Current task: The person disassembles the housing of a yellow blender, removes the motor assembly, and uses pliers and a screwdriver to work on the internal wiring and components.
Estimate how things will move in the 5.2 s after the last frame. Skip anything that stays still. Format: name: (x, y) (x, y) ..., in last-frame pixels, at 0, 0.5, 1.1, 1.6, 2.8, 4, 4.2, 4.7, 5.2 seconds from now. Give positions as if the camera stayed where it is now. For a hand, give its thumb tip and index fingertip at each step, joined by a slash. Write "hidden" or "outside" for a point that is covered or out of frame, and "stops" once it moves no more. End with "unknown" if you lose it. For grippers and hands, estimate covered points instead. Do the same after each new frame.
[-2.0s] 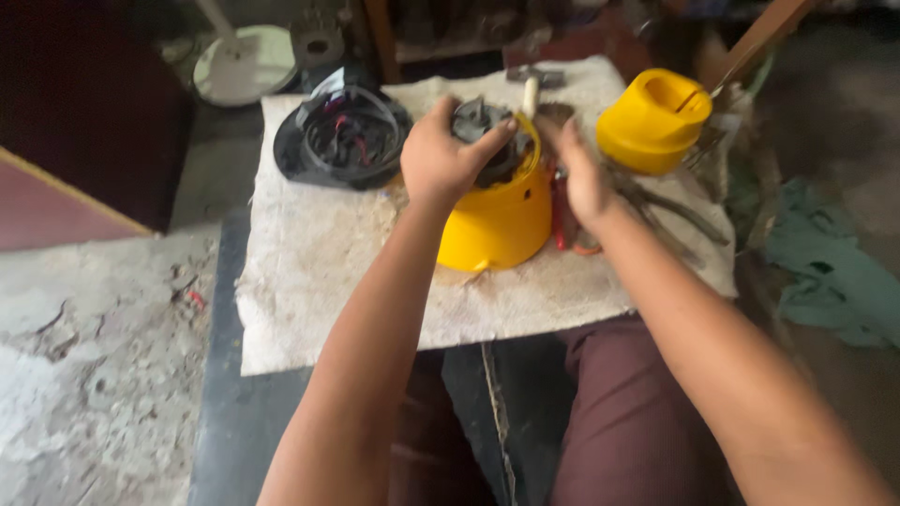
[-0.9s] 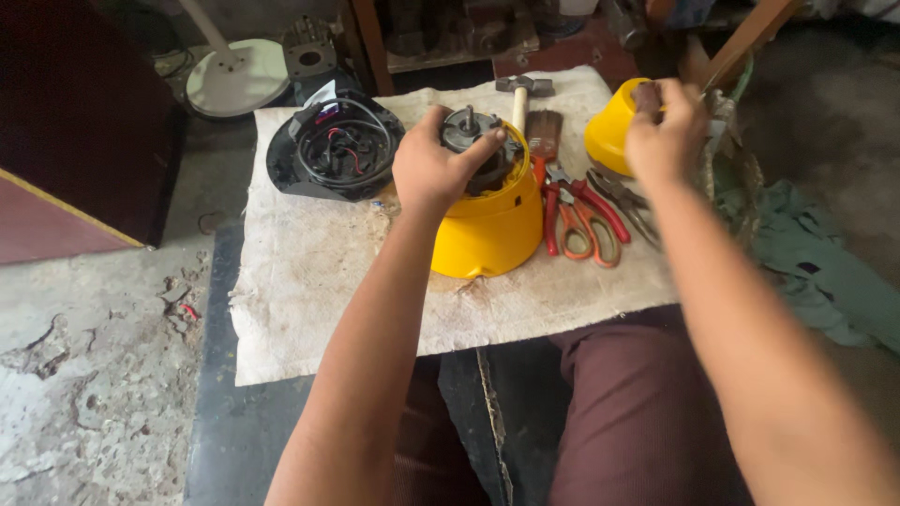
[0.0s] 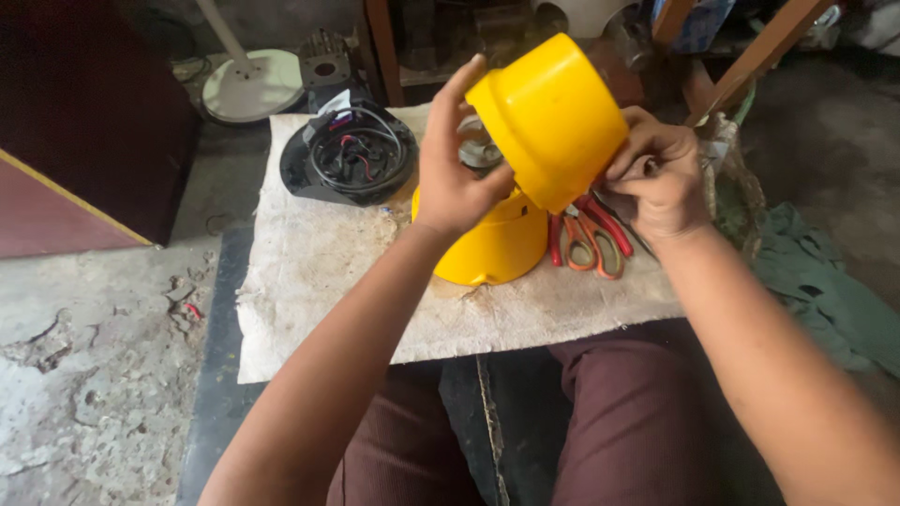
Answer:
yellow blender body with motor: (488, 232) (488, 232) (488, 232) (488, 232) (477, 208) (485, 128) (492, 127) (495, 141) (495, 141)
small yellow housing cover: (548, 122) (400, 193) (341, 224) (361, 217) (383, 224) (349, 194) (349, 194) (349, 194) (397, 230)
folded brown sandpaper strip: (627, 171) (529, 152) (357, 195) (369, 200) (388, 219) (418, 229) (418, 229) (418, 229) (450, 224)
left hand: (507, 162)/(471, 65) (366, 182)/(377, 146) (322, 190)/(314, 167) (356, 155)/(339, 166) (379, 179)/(318, 125) (465, 155)/(431, 56) (474, 152)/(444, 51) (388, 145)/(341, 84) (379, 189)/(349, 163)
right hand: (616, 181)/(629, 172) (525, 178)/(523, 159) (370, 231)/(352, 192) (388, 258)/(364, 177) (488, 226)/(526, 107) (500, 145)/(512, 59) (507, 145)/(513, 59) (541, 156)/(546, 121) (459, 230)/(455, 212)

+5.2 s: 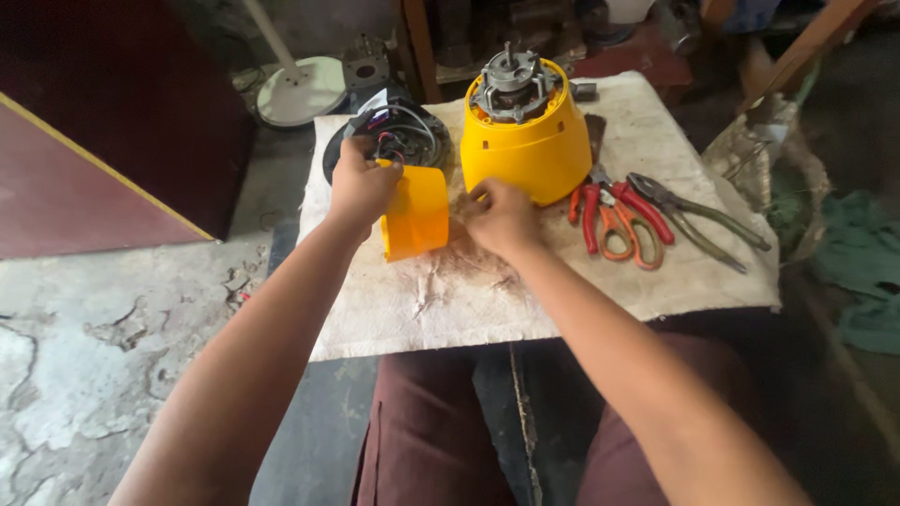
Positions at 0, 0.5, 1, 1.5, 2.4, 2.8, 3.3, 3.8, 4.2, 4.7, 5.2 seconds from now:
small yellow housing cover: (413, 212) (429, 193) (441, 195) (436, 195) (430, 198) (424, 210) (430, 198) (433, 190) (431, 199) (436, 196) (429, 213)
folded brown sandpaper strip: (465, 208) (453, 173) (460, 170) (450, 176) (445, 173) (436, 164) (436, 179) (444, 178) (442, 179) (442, 154) hidden
left hand: (397, 172)/(368, 147) (424, 129)/(406, 134) (434, 140)/(426, 162) (429, 141)/(428, 160) (429, 139)/(435, 163) (415, 127)/(430, 155) (420, 134)/(434, 154) (424, 138)/(432, 159) (431, 142)/(432, 160) (420, 132)/(431, 157) (420, 135)/(430, 160)
right hand: (474, 213)/(470, 195) (447, 197)/(448, 131) (458, 160)/(450, 140) (454, 168)/(445, 137) (446, 191)/(445, 127) (428, 194)/(434, 144) (418, 237)/(438, 157) (451, 232)/(438, 141) (464, 226)/(442, 148) (468, 233)/(450, 144) (451, 225)/(437, 127)

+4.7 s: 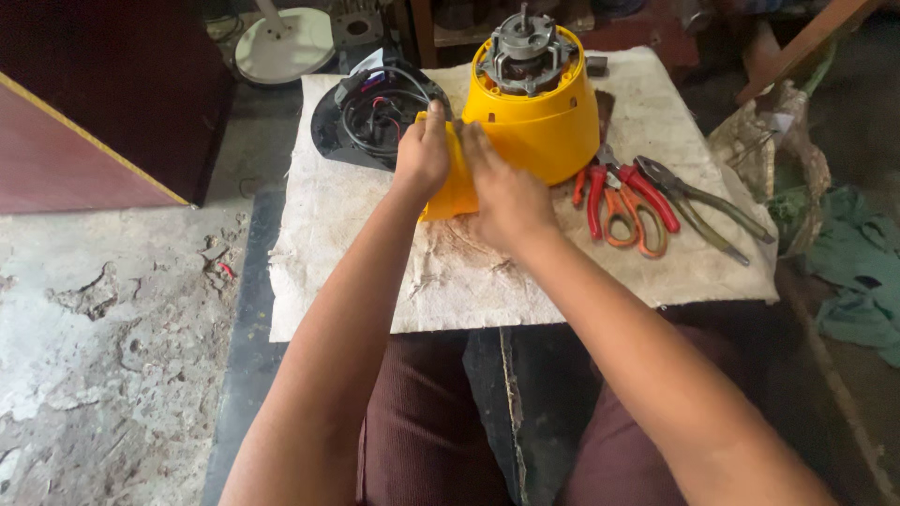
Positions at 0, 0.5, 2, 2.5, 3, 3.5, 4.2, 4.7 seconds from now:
small yellow housing cover: (450, 179) (442, 197) (464, 175) (455, 179) (451, 181) (462, 172) (457, 168) (469, 167)
folded brown sandpaper strip: (460, 135) hidden (499, 138) (476, 157) (468, 142) (474, 131) (521, 169) (554, 157)
left hand: (436, 109)/(446, 136) (436, 112)/(445, 139) (435, 113)/(445, 138) (437, 114)/(447, 142) (435, 114)/(444, 135) (437, 116)/(445, 139) (471, 152)/(460, 140) (409, 128)/(423, 145)
right hand: (485, 222)/(470, 124) (467, 212)/(460, 107) (511, 154)/(513, 140) (476, 158)/(480, 138) (465, 206)/(467, 152) (494, 190)/(477, 126) (523, 180)/(531, 170) (547, 166)/(561, 161)

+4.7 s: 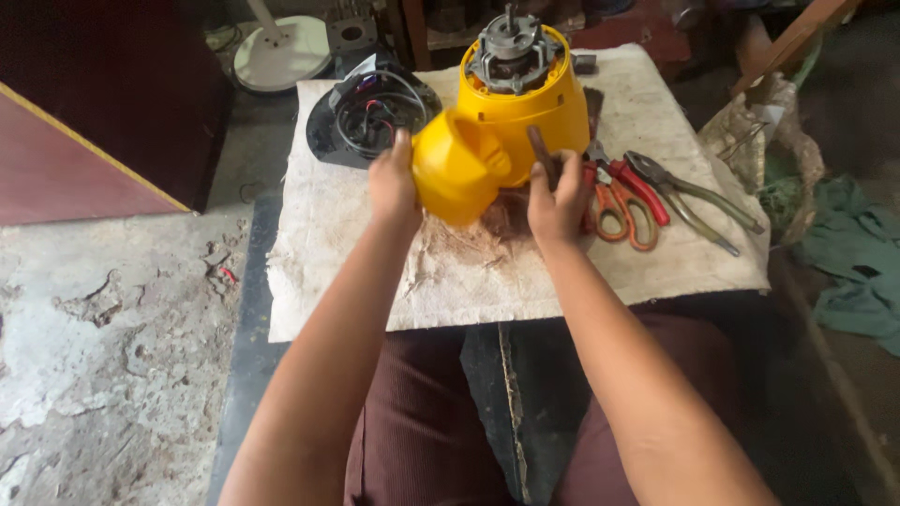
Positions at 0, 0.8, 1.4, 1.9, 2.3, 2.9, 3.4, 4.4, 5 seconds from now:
yellow blender body with motor: (522, 100) (522, 100) (522, 100) (522, 100) (522, 100) (524, 102) (535, 103) (536, 97) (520, 128)
small yellow housing cover: (458, 167) (440, 186) (701, 95) (667, 116) (656, 99) stops
folded brown sandpaper strip: (541, 155) (508, 176) (502, 188) (504, 181) (518, 191) (503, 177) (511, 170) (525, 149) outside
left hand: (398, 130)/(413, 146) (456, 227)/(438, 190) (690, 136)/(702, 100) (654, 167)/(687, 89) (557, 129)/(576, 91) (513, 62)/(460, 4) (531, 46)/(508, 13) (515, 8)/(515, 3) (512, 18)/(505, 5)
right hand: (535, 164)/(548, 159) (513, 180)/(521, 170) (504, 194)/(510, 187) (505, 188)/(513, 182) (507, 194)/(516, 188) (505, 182)/(513, 179) (510, 175)/(518, 173) (525, 165)/(532, 162) outside

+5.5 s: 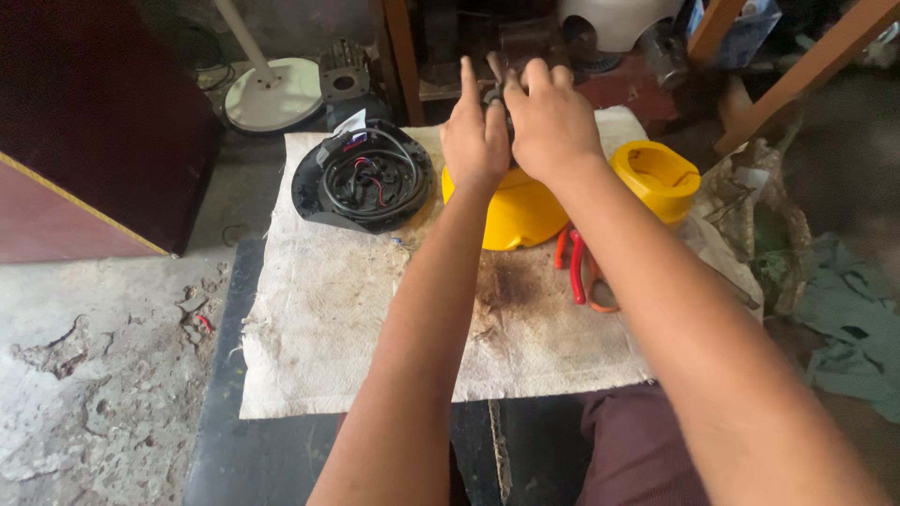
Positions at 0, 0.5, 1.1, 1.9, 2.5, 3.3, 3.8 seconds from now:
folded brown sandpaper strip: (498, 70) (539, 61) (503, 77) stops
left hand: (495, 105)/(467, 55) (499, 109)/(491, 72) (522, 134)/(495, 75) (518, 135)/(495, 82) (516, 134)/(491, 86) stops
right hand: (522, 119)/(511, 82) (530, 113)/(523, 67) (535, 151)/(509, 90) (538, 140)/(520, 91) (533, 142)/(522, 78) (531, 156)/(518, 85) (531, 165)/(519, 83)

